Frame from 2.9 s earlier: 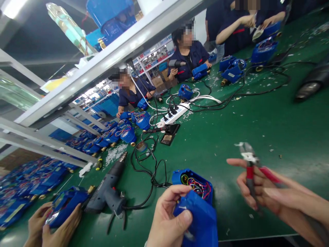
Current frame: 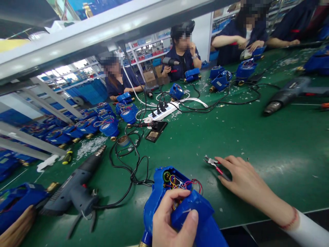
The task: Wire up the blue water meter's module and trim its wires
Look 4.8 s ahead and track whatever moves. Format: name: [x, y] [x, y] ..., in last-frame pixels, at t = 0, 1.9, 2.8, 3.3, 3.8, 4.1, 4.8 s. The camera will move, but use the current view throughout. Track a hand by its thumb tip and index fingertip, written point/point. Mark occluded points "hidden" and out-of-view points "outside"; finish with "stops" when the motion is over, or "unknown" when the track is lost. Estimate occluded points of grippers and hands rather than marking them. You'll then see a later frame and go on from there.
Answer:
blue wired module cover: hidden hidden hidden hidden [198, 219] [191, 215] [191, 213]

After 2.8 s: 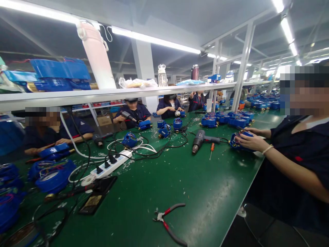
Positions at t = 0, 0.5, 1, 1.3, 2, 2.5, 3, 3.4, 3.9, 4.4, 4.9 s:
right hand: [209, 175]/[201, 171] [248, 135]/[238, 148] outside outside outside outside outside/[154, 246] outside/[151, 231] outside/[139, 239] outside/[146, 240] outside/[151, 241]

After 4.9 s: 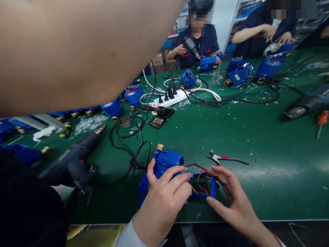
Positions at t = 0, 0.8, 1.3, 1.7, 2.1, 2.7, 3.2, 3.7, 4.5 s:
blue water meter body: [162, 174] [162, 172] [159, 173] [160, 173] [164, 171] [164, 173] [166, 184] [164, 182] [166, 185]
blue wired module cover: [204, 186] [204, 191] [204, 190] [205, 193] [205, 184] [205, 185] [203, 180] [200, 176] [204, 175]
left hand: [187, 187]/[190, 194] [187, 183]/[195, 188] [195, 178]/[197, 185] [200, 178]/[205, 184] [185, 188]/[191, 197] [183, 180]/[194, 171] [189, 170]/[191, 182] [181, 175]/[180, 176] [178, 162]/[181, 168]
right hand: [209, 193]/[214, 170] [209, 201]/[214, 182] [208, 202]/[214, 183] [208, 203]/[213, 183] [210, 195]/[217, 178] [209, 196]/[217, 183] [208, 188]/[217, 174] [202, 186]/[211, 172] [207, 185]/[217, 176]

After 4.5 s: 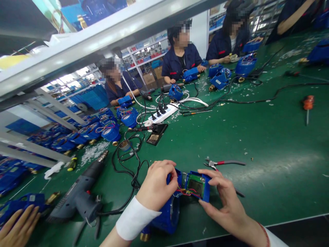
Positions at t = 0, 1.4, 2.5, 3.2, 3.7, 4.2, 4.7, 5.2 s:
blue water meter body: [164, 202] [160, 195] [161, 188] stops
blue wired module cover: [198, 186] [196, 205] [189, 238] [184, 232] [187, 232] [186, 236] stops
left hand: [173, 177]/[176, 183] [176, 198]/[174, 174] [189, 233]/[186, 227] [185, 226]/[188, 226] [189, 227]/[192, 226] [188, 233]/[187, 230] [190, 234]/[186, 230] [191, 238]/[186, 227]
right hand: [203, 195]/[208, 185] [188, 197]/[186, 178] [192, 204]/[191, 197] [206, 213]/[198, 217] [204, 219]/[196, 216] [197, 191]/[196, 186] [199, 188]/[198, 182] [192, 203]/[195, 212]

